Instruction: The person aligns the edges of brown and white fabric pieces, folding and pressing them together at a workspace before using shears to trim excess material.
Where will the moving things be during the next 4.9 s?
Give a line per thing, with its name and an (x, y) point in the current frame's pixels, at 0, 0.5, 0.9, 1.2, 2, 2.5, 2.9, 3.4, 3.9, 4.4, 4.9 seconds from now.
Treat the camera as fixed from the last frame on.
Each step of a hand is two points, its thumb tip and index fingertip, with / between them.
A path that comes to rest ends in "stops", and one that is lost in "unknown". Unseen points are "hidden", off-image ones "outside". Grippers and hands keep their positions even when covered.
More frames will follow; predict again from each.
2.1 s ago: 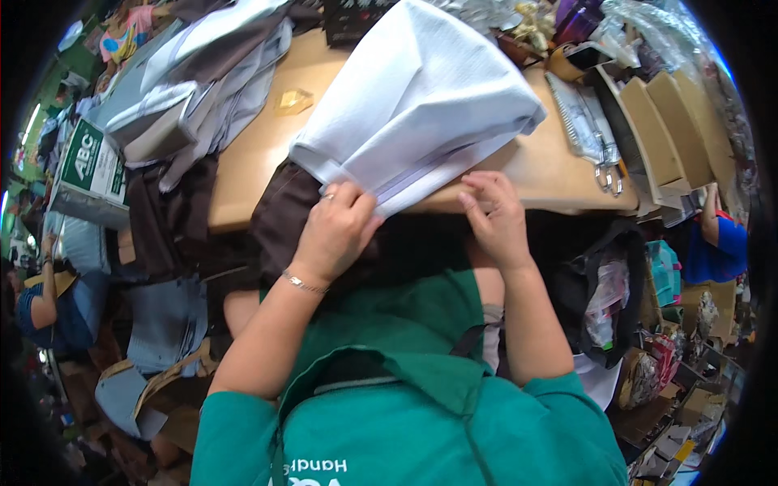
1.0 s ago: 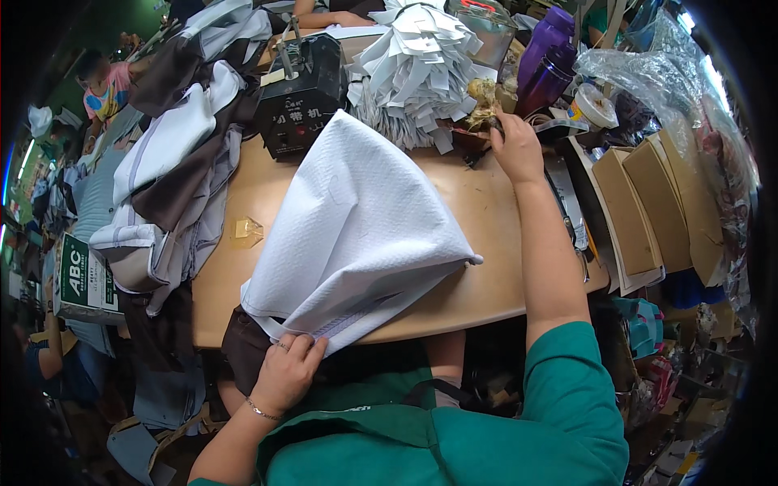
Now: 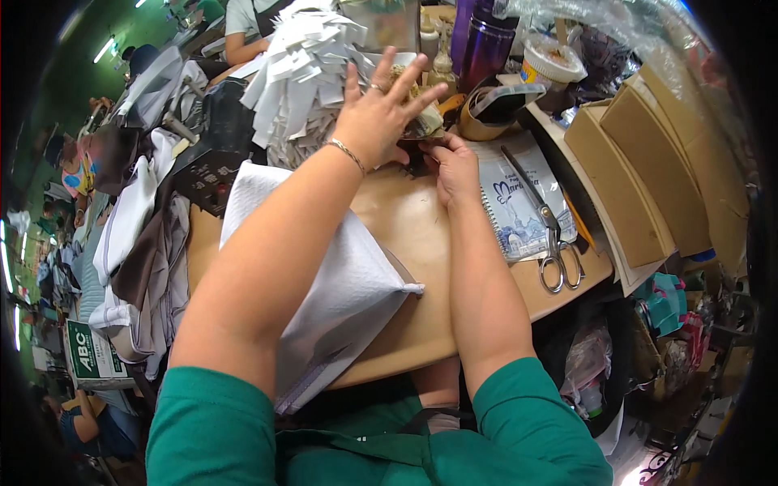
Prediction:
glue-crusted pot lid with brush: (423, 119) (410, 98) (418, 95) (424, 106) (403, 114) stops
loose pale thread: hidden hidden hidden hidden hidden hidden outside (210, 472) hidden hidden hidden
left hand: (400, 151)/(439, 88) (394, 113)/(406, 75) (403, 118)/(407, 80) (407, 135)/(412, 85) (175, 363)/(184, 356) (415, 449)/(413, 443) (485, 443)/(485, 437) (493, 442)/(497, 431) (340, 454)/(354, 445) (191, 381)/(197, 375) (238, 294)/(226, 271)
right hand: (426, 144)/(427, 130) (403, 149)/(436, 117) (411, 161)/(433, 124) (442, 156)/(446, 141) (450, 133)/(454, 132) (200, 345)/(200, 336) (204, 476)/(211, 477) (198, 454)/(208, 452) (414, 399)/(424, 391) (470, 365)/(472, 346) (512, 132)/(473, 68)

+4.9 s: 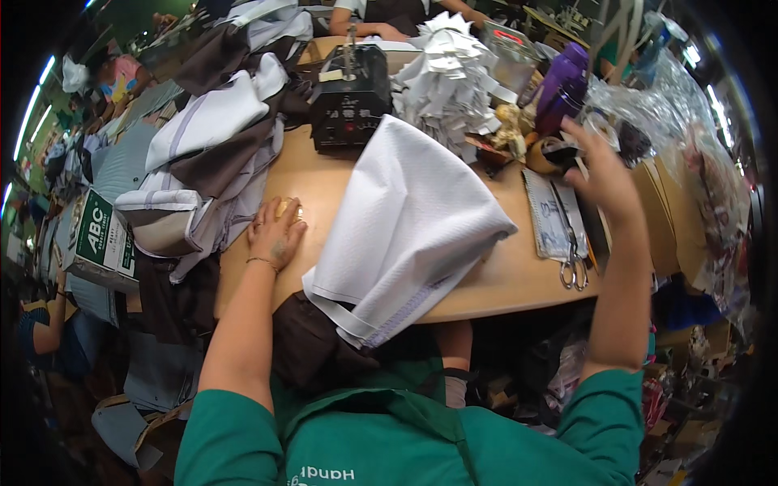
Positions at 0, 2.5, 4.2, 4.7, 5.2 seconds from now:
right hand: (576, 169)/(568, 126) (537, 24)/(522, 16) (534, 46)/(522, 47) (539, 49)/(526, 48) (519, 27)/(522, 6)

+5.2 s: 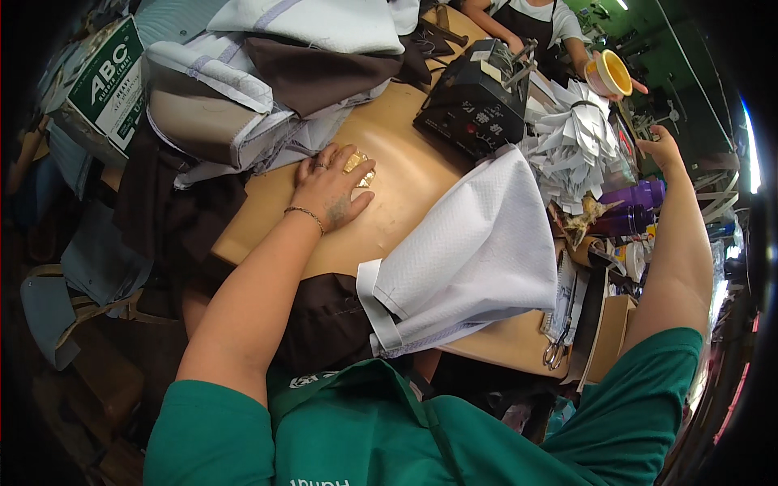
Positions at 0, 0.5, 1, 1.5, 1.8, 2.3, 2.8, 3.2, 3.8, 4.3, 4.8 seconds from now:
white fabric bag with brown lining: (450, 270) (450, 270) (450, 270) (450, 270) (450, 270) (450, 270) (450, 270) (450, 270) (425, 250) stops
left hand: (363, 197)/(367, 165) (361, 199)/(364, 166) (364, 201)/(368, 168) (367, 201)/(369, 168) (365, 202)/(367, 168) (360, 197)/(363, 163) (363, 196)/(367, 164) (404, 288)/(399, 255) (379, 328)/(386, 315) (375, 318)/(388, 314) (378, 315)/(389, 312)
right hand: (635, 140)/(646, 124) (608, 106)/(623, 90) (609, 113)/(626, 90) (612, 119)/(631, 95) (611, 112)/(627, 87) (692, 110)/(650, 106) (680, 154)/(651, 153) (444, 375)/(450, 360) (387, 366)/(401, 340) (367, 363)/(380, 330) (361, 362)/(388, 324)

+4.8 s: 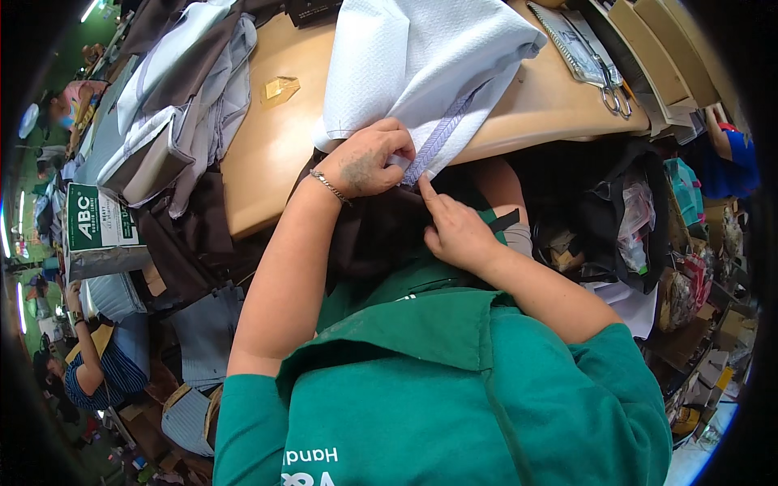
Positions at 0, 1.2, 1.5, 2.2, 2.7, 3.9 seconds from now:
white fabric bag with brown lining: (401, 91) (395, 102) (395, 104) (398, 97) (400, 96) (371, 99)
left hand: (395, 168)/(405, 158) (397, 173)/(399, 181) (400, 170)/(406, 189) (403, 172)/(407, 189) (401, 174)/(403, 190) (365, 180)/(353, 155)
right hand: (431, 231)/(420, 173) (420, 230)/(413, 178) (415, 240)/(415, 172) (424, 240)/(416, 178) (437, 228)/(411, 186) (395, 109)/(387, 69)

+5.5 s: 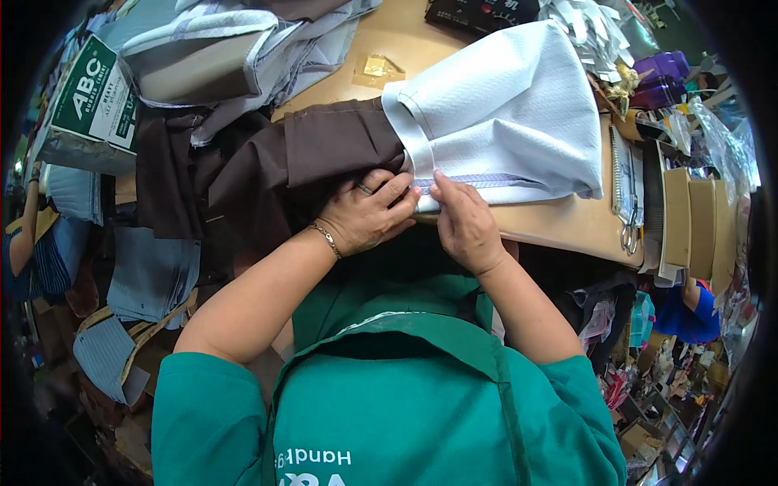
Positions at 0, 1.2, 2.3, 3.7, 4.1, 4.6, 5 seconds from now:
white fabric bag with brown lining: (462, 134) (658, 442) hidden hidden hidden hidden hidden
white fabric bag with brown lining: outside outside outside (372, 159) (426, 143) (402, 140) (438, 112)
left hand: (404, 222)/(415, 195) (462, 261)/(474, 239) outside (236, 186)/(230, 207) outside (414, 275)/(408, 256) (428, 225)/(425, 195)
right hand: (446, 207)/(439, 172) outside (532, 390)/(555, 389) (469, 195)/(499, 154) (560, 213)/(543, 206) (457, 213)/(453, 224) (512, 150)/(509, 156)

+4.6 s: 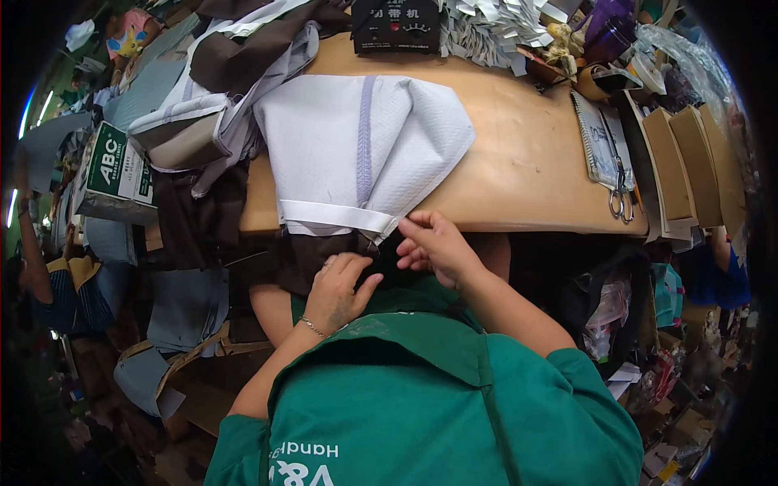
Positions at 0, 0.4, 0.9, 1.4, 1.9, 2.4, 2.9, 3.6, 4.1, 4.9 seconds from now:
white fabric bag with brown lining: (353, 164) (381, 132) (379, 142) (382, 148) (373, 155) (372, 160) (367, 151) (355, 131) (383, 151) (424, 151)
left hand: (378, 278)/(369, 261) (387, 232)/(375, 206) (379, 249)/(372, 226) (389, 252)/(381, 247) (436, 296)/(437, 292) (394, 258)/(381, 255) (366, 255)/(345, 235) (319, 198)/(337, 173) (330, 216)/(344, 202) (359, 198)/(366, 189)
right hand: (402, 216)/(408, 227) (451, 146)/(453, 152) (405, 222)/(406, 216) (400, 242)/(408, 216) (400, 238)/(393, 225) (402, 256)/(403, 250) (390, 266)/(389, 265) (465, 214)/(476, 186) (486, 139)/(477, 128) (572, 200)/(586, 171)

